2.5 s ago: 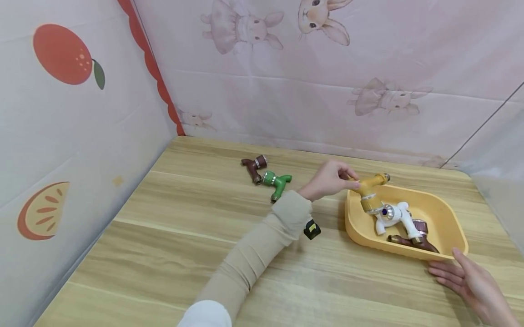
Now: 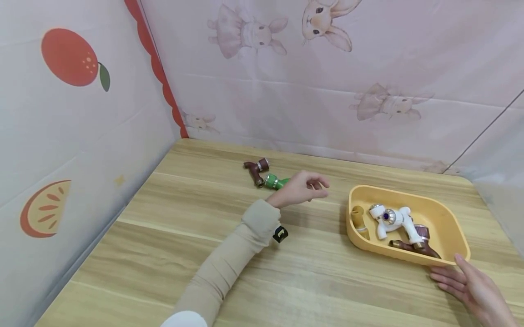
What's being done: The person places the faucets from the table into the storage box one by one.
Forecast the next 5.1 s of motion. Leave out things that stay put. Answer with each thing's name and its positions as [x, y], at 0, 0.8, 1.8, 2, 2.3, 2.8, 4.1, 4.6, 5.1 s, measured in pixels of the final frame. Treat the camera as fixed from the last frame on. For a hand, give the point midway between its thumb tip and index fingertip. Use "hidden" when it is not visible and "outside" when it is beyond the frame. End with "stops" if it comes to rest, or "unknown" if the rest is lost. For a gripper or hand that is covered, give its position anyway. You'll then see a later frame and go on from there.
green faucet: [275, 183] [275, 183] [275, 183] [275, 183] [275, 183] [284, 181] [290, 174] [294, 166] [303, 166]
left hand: [325, 191] [304, 180] [280, 172] [277, 173] [277, 175] [274, 178] [278, 174] [283, 171] [288, 167]

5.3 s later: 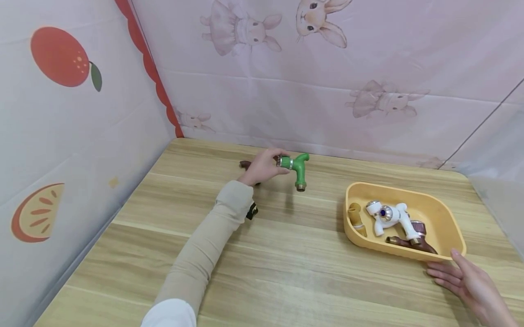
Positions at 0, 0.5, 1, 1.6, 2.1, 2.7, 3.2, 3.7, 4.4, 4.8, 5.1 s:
green faucet: [297, 164] [306, 160] [314, 158] [331, 153] [349, 156] [374, 160] [389, 171] [400, 182] [409, 197] [412, 210] [407, 213]
left hand: [287, 164] [295, 160] [302, 157] [319, 151] [335, 155] [360, 158] [375, 168] [386, 177] [397, 189] [402, 201] [402, 201]

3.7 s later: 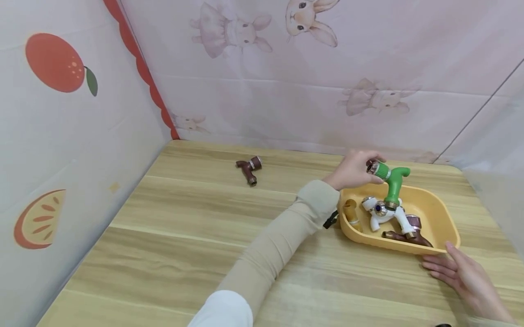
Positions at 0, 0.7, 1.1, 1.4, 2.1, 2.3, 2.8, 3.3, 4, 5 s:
green faucet: [394, 178] [404, 192] [407, 206] [403, 209] [411, 218] stops
left hand: [380, 173] [391, 185] [397, 197] [397, 197] [392, 191] [390, 191] [380, 184] [364, 180] [336, 179] [285, 171]

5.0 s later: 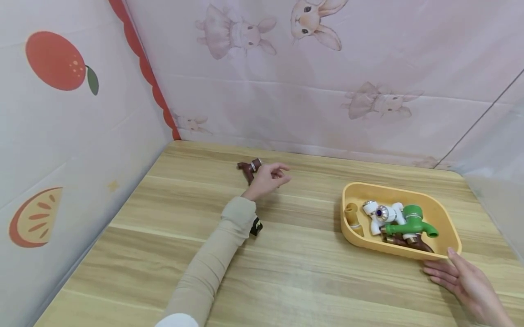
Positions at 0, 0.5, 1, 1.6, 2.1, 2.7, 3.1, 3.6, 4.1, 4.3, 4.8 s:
brown faucet: [248, 169] [248, 169] [248, 169] [258, 169] [258, 169] [261, 165] [265, 162] [266, 165] [271, 163] [273, 164] [282, 160]
left hand: [287, 174] [269, 168] [255, 161] [256, 167] [255, 169] [259, 166] [261, 163] [265, 162] [271, 161] [273, 160] [281, 158]

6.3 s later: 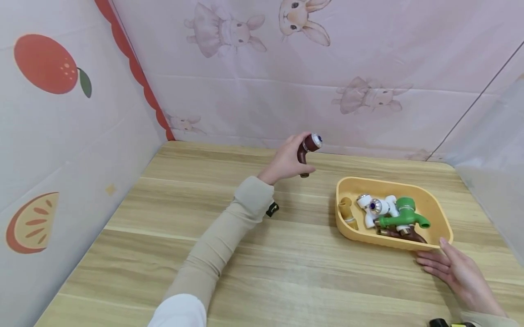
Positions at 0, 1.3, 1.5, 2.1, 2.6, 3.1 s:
brown faucet: [305, 149] [346, 170] [353, 174] [363, 187] [356, 209] [353, 205]
left hand: [309, 151] [349, 175] [355, 178] [365, 193] [364, 194] [360, 190]

